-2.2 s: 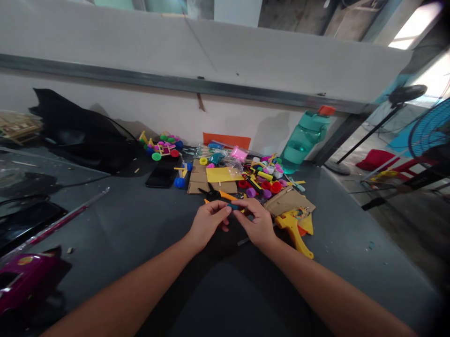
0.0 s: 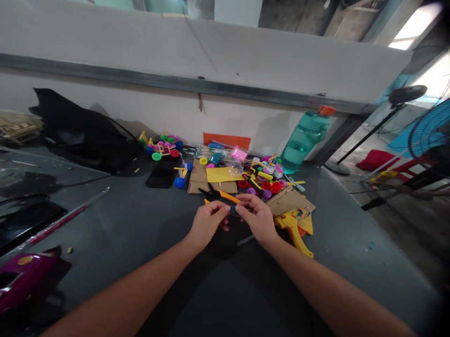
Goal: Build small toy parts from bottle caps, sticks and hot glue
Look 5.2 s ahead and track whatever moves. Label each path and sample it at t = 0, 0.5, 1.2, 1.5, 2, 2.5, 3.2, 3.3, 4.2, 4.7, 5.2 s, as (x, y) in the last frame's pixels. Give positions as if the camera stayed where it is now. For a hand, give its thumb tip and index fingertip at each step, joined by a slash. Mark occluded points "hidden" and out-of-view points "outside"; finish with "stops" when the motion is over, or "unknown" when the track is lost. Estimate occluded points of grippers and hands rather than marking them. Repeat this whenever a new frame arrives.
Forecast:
right hand: (237, 208)/(237, 198) (239, 204)/(237, 197) (235, 207)/(234, 209) (236, 207)/(233, 209) (234, 210)/(232, 207) (234, 209)/(234, 208) (236, 210)/(233, 202) (235, 210)/(233, 203) (233, 214)/(230, 208) stops

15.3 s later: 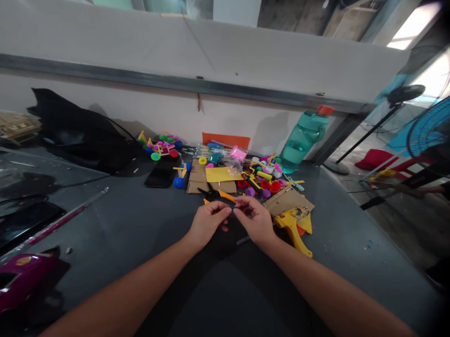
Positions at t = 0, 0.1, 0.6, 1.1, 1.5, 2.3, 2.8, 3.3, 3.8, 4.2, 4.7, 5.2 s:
right hand: (237, 210)/(235, 200) (236, 210)/(235, 200) (237, 211)/(231, 204) (234, 213)/(229, 206) (233, 214)/(229, 207) (236, 210)/(232, 204) (235, 211)/(231, 205) (234, 212)/(231, 207) stops

